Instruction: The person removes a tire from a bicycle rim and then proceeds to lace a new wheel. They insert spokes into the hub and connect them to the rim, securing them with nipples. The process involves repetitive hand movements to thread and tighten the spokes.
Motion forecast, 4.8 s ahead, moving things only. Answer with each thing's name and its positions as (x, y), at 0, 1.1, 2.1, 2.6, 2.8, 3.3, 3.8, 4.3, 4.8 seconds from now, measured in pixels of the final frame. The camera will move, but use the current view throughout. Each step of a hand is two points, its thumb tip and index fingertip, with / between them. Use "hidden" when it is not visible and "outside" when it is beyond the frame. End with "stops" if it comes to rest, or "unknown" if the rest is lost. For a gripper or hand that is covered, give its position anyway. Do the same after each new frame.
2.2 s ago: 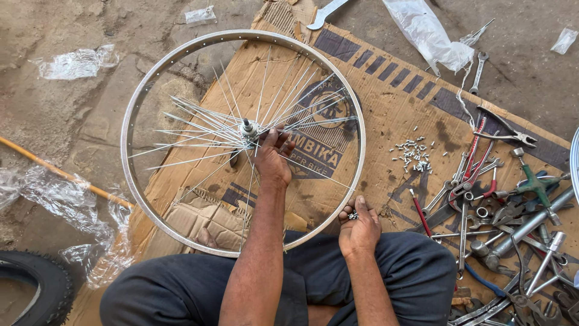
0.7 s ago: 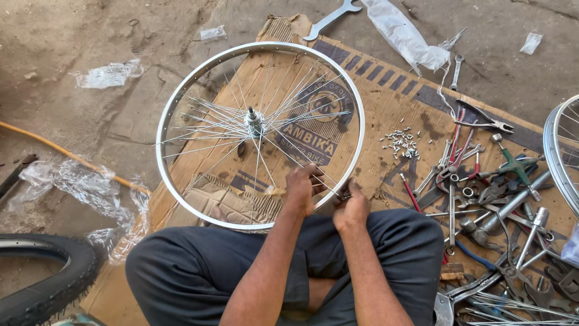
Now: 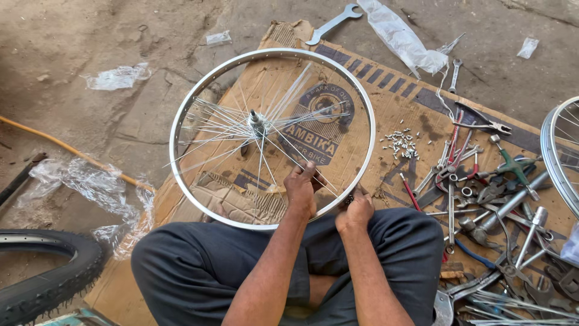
silver spoked bicycle wheel: (270, 138) (264, 130) (265, 129) (257, 125) stops
handful of small metal spoke nipples: (347, 200) (338, 205) hidden hidden hidden hidden (315, 214) (318, 211) (317, 216)
left hand: (312, 162)/(314, 166) (317, 186)/(316, 189) (323, 192)/(321, 195) (312, 180)/(307, 180) (313, 179)/(307, 179) (312, 179)/(306, 179) (315, 180)/(308, 179) (314, 182)/(307, 182) (315, 184)/(306, 183)
right hand: (358, 185)/(356, 183) (347, 189)/(345, 189) (347, 191)/(345, 189) (316, 205)/(317, 201) (317, 206)/(319, 200) (314, 205)/(315, 199) (324, 194)/(317, 198) (330, 193)/(320, 191) (318, 199)/(320, 187)

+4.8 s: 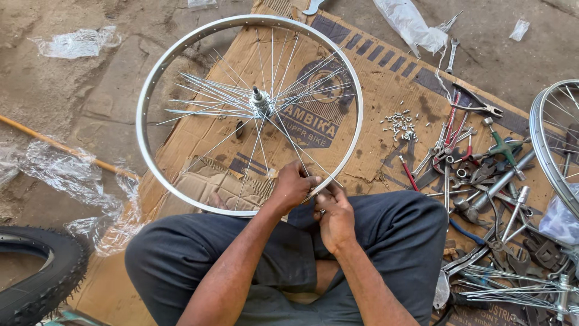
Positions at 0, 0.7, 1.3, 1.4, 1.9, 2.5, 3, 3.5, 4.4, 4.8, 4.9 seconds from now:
silver spoked bicycle wheel: (252, 114) (251, 113) (253, 114) (252, 115) (269, 123) (259, 118) (265, 114) (260, 120) (257, 113) stops
handful of small metal spoke nipples: (321, 212) (321, 207) (324, 210) (331, 208) (365, 197) (363, 193) (359, 192) (359, 192) hidden hidden hidden
left hand: (318, 179)/(308, 178) (320, 178)/(310, 178) (314, 175)/(303, 178) (325, 191)/(310, 179) (286, 228)/(285, 223) (325, 195)/(321, 192) (318, 198)/(315, 196) (313, 199)/(309, 197) (316, 182)/(310, 181) stops
right hand: (323, 195)/(323, 181) (329, 189)/(322, 188) (330, 190)/(325, 194) (340, 190)/(339, 189) (373, 183)/(372, 179) (371, 174)/(365, 170) (369, 178)/(367, 174) (369, 178)/(365, 175) (324, 206)/(325, 200) stops

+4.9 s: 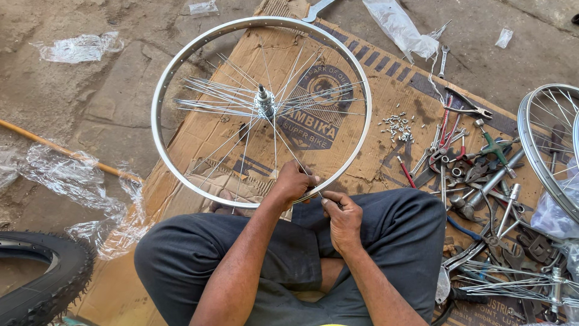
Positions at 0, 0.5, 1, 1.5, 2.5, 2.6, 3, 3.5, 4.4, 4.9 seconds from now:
left hand: (319, 177)/(314, 178) (319, 177)/(311, 174) (318, 177)/(310, 173) (317, 180)/(308, 177) (317, 180)/(309, 178) (312, 178)/(307, 176) (278, 181)/(274, 177) (294, 147)/(293, 152) (292, 156)/(290, 150) (291, 155)/(290, 151)
right hand: (324, 201)/(323, 194) (326, 200)/(325, 195) (328, 192)/(325, 190) (334, 187)/(325, 188) (334, 192)/(326, 194) (339, 192)/(332, 193) (350, 165)/(349, 161) (335, 127)/(340, 129) (277, 97)/(278, 106) (275, 93)/(278, 104)

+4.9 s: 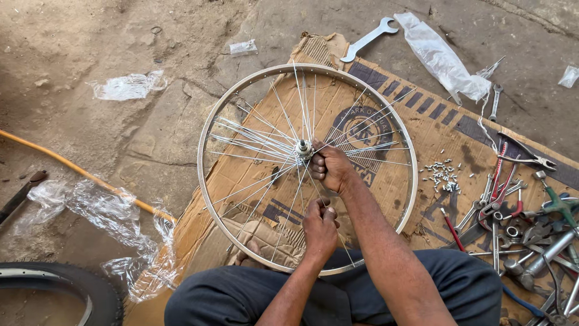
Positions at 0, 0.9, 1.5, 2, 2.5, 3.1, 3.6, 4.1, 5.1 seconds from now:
silver spoked bicycle wheel: (307, 166) (308, 164) (297, 168) (297, 166) (301, 167) (295, 162) (300, 162) (306, 167) (311, 181)
handful of small metal spoke nipples: hidden hidden hidden hidden hidden hidden hidden (406, 238) (385, 256)
left hand: (331, 209)/(329, 202) (332, 207)/(331, 201) (341, 212)/(338, 201) (329, 203)/(330, 201) (338, 210)/(338, 212) (338, 210)/(338, 215) (351, 230)/(351, 229) (357, 247)/(349, 248) (360, 257)/(355, 251)
right hand: (316, 141)/(318, 152) (329, 135)/(334, 140) (355, 270)/(352, 272) (375, 210)/(373, 210) (315, 184)/(316, 190) (332, 191)/(337, 194) (348, 206)/(345, 202) (416, 222)/(413, 218) (394, 241)/(392, 240)

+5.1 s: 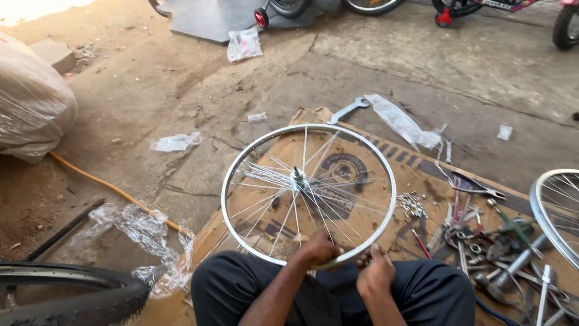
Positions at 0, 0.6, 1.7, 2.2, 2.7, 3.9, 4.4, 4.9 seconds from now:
silver spoked bicycle wheel: (307, 193) (301, 183) (297, 171) (299, 171) (298, 170) (297, 168) (302, 175) (302, 175)
handful of small metal spoke nipples: (368, 260) (358, 267) hidden (344, 259) (344, 262) (360, 259) (375, 248) (373, 247)
left hand: (344, 251)/(341, 248) (340, 236)/(337, 238) (341, 226)/(337, 227) (345, 228)/(333, 224) (346, 229)/(340, 234) (345, 246)/(337, 235) (313, 259)/(311, 256) (343, 229)/(337, 236)
right hand: (375, 245)/(373, 246) (357, 251)/(357, 248) (343, 251)/(346, 246) (351, 241)/(344, 240) (352, 245)/(345, 244) (361, 243)/(361, 240) (381, 234)/(377, 232) (381, 237)/(379, 232)

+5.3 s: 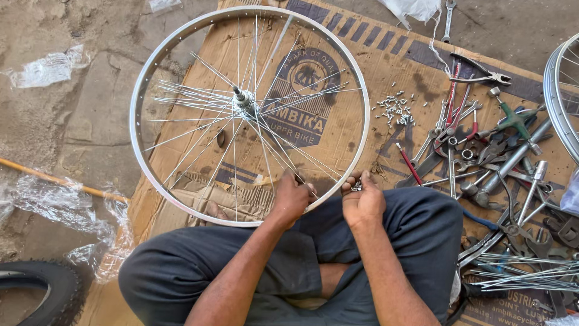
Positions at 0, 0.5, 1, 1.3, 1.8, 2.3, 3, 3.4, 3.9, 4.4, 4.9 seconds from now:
handful of small metal spoke nipples: (356, 187) (365, 198) hidden hidden hidden hidden (341, 209) (342, 209) (342, 210) (342, 209) (338, 210)
left hand: (311, 186)/(307, 182) (317, 190)/(310, 190) (317, 188)/(307, 183) (318, 186)/(308, 181) (320, 187)/(311, 184) (320, 185)/(311, 182) (318, 183)/(311, 184) stops
right hand: (367, 173)/(364, 173) (369, 180)/(368, 177) (340, 194)/(342, 191) (338, 204)/(338, 197) (323, 211)/(328, 206) (322, 207)/(327, 205) (323, 202)/(330, 198) stops

